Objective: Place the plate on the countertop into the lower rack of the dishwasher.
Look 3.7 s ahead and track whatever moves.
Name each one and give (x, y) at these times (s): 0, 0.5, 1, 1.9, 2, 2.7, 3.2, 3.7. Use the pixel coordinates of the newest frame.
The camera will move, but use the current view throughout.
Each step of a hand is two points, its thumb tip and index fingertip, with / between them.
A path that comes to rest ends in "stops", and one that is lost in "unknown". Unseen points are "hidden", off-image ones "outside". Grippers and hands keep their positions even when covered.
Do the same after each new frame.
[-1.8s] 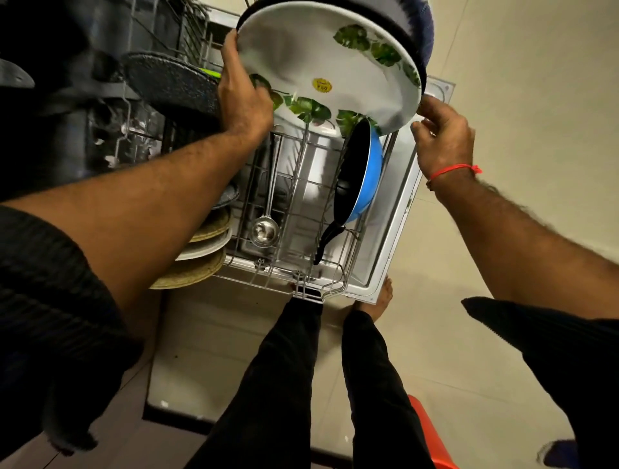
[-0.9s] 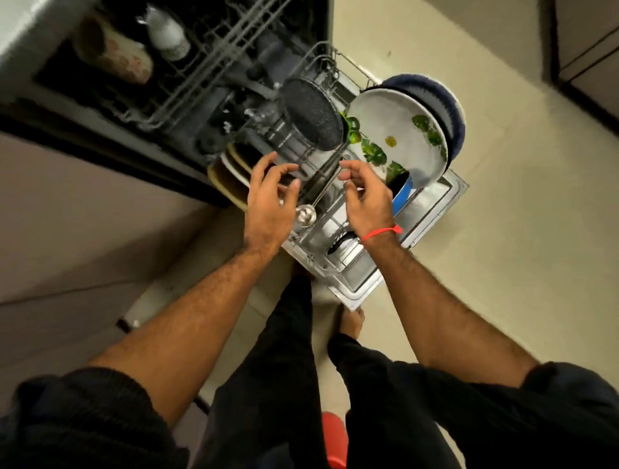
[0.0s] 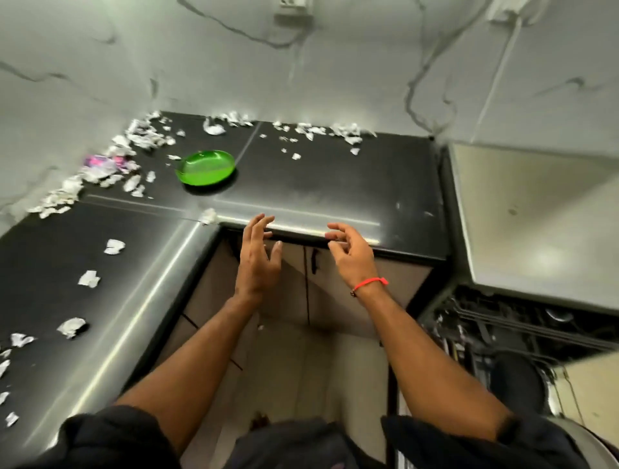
green plate: (206, 168) (206, 168) (206, 168) (230, 165) (242, 164) (350, 244) (474, 348) (604, 413)
left hand: (278, 245)/(273, 220) (199, 205)/(185, 187) (195, 184)/(172, 186) (216, 182)/(214, 186) (221, 173)/(217, 174) (313, 228)/(312, 224) (450, 300)/(464, 297) (617, 366)/outside
right hand: (335, 245)/(328, 229) (245, 195)/(243, 183) (228, 172)/(242, 176) (247, 178)/(252, 172) (256, 179)/(262, 173) (382, 248)/(383, 243) (543, 372)/(541, 361) outside

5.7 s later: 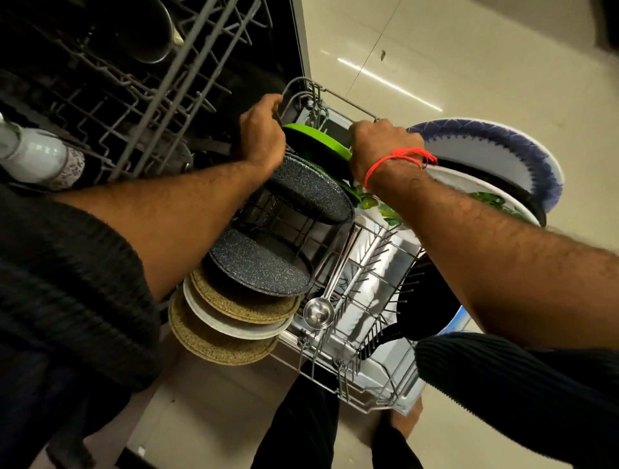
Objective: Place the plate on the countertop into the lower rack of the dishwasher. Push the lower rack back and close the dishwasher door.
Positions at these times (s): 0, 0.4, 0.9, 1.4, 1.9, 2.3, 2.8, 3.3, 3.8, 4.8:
green plate: (317, 147) (317, 145) (317, 145) (317, 145) hidden hidden hidden (273, 111) (279, 121) (272, 122)
left hand: (262, 125)/(273, 98) (308, 205)/(296, 172) (396, 368)/(371, 341) outside/(414, 465) outside (532, 454)/(483, 468) (443, 352)/(407, 367) (374, 319)/(360, 333) (386, 331)/(361, 335) (397, 319)/(367, 330)
right hand: (363, 151)/(355, 130) (399, 225)/(364, 203) (531, 333)/(483, 309) (524, 407)/(518, 355) outside/(613, 423) (577, 406)/(575, 333) (462, 330)/(469, 287) (403, 294)/(412, 272) (405, 293)/(413, 274) (410, 275)/(415, 262)

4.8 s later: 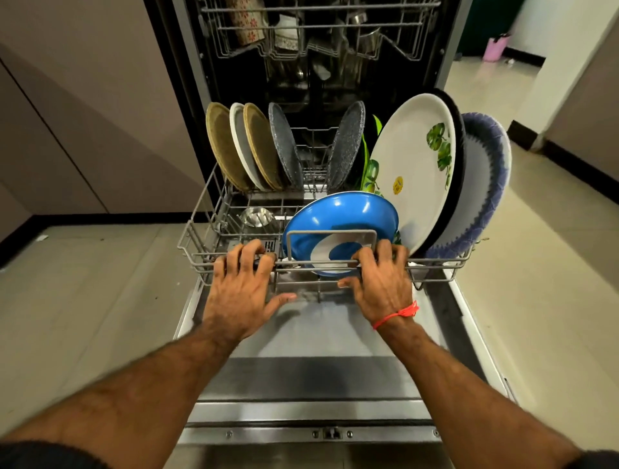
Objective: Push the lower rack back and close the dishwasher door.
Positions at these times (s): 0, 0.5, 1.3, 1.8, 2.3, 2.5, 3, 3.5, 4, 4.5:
green plate: (374, 133) (367, 118) hidden hidden hidden hidden hidden hidden hidden hidden
lower dishwasher wire rack: (317, 211) (317, 189) (318, 148) (319, 135) (319, 128) (323, 127) (323, 115) stops
left hand: (290, 290)/(263, 261) (281, 260)/(270, 208) (295, 207)/(280, 150) (296, 187)/(286, 138) (295, 175)/(286, 130) (291, 176)/(281, 129) (280, 233)/(267, 201) (293, 268)/(281, 223) (298, 386)/(298, 319) (289, 426)/(314, 393)
right hand: (343, 286)/(361, 261) (337, 249)/(352, 218) (331, 198)/(341, 149) (331, 180)/(336, 135) (332, 174)/(334, 129) (334, 175)/(335, 129) (318, 199)/(332, 165) (324, 271)/(330, 234) (345, 385)/(338, 333) (356, 444)/(325, 392)

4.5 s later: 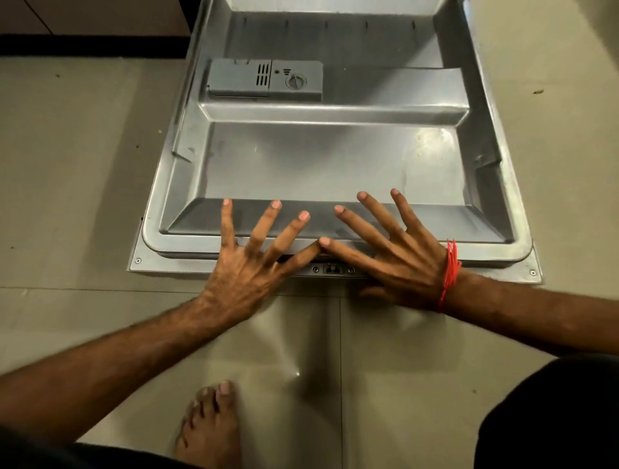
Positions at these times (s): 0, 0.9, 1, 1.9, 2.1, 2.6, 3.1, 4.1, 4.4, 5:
steel dishwasher door: (334, 133) outside outside outside outside outside outside outside stops

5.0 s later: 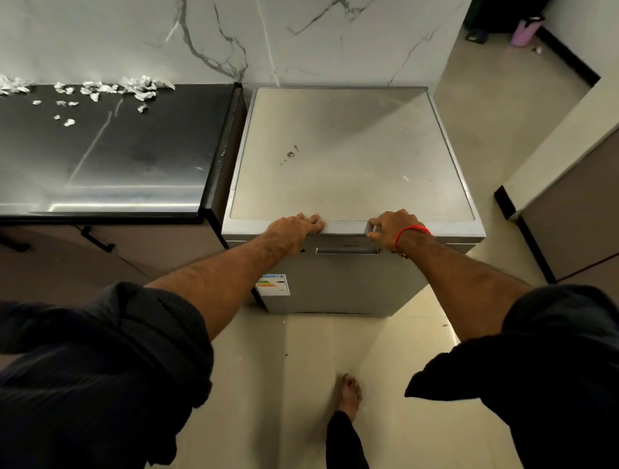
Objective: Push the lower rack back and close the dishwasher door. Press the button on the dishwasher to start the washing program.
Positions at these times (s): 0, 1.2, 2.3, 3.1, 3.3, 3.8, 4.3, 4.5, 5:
left hand: (294, 240)/(323, 218) (223, 40)/outside outside (233, 54)/(219, 20) (249, 117)/(239, 85) (245, 230)/(249, 214) (229, 261)/(251, 229) (229, 263)/(248, 229) (250, 251)/(247, 229)
right hand: (371, 234)/(374, 236) (271, 39)/(275, 18) outside (260, 29)/(260, 9) (279, 87)/(276, 70) (304, 207)/(297, 194) (313, 246)/(298, 225) (315, 244)/(298, 223) (313, 248)/(299, 226)

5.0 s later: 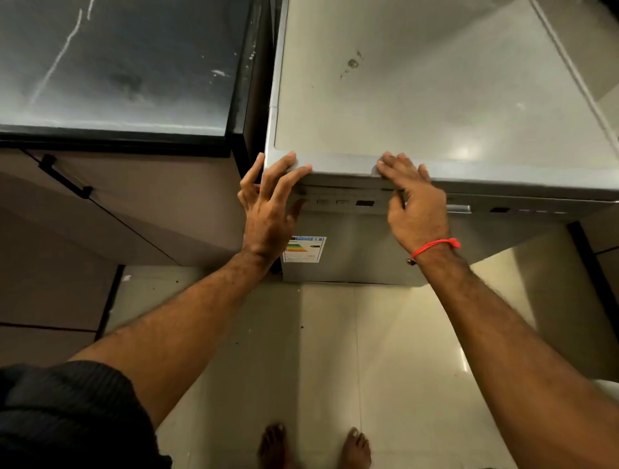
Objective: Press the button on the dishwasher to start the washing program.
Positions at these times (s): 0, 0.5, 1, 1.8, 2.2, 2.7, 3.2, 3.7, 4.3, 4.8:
left hand: (300, 200)/(302, 166) (300, 193)/(301, 166) (299, 202)/(302, 167) (303, 250)/(279, 203) (301, 260)/(287, 217) (296, 247)/(285, 210) (295, 243)/(283, 209) (294, 248)/(283, 214) (346, 262)/(348, 229) (475, 272)/(500, 232)
right hand: (401, 199)/(380, 164) (397, 192)/(385, 161) (381, 229)/(369, 195) (299, 244)/(332, 205) (305, 252)/(331, 206) (316, 248)/(335, 205) (308, 248)/(327, 210) (310, 245)/(332, 205) (417, 268)/(413, 251) (505, 261)/(526, 235)

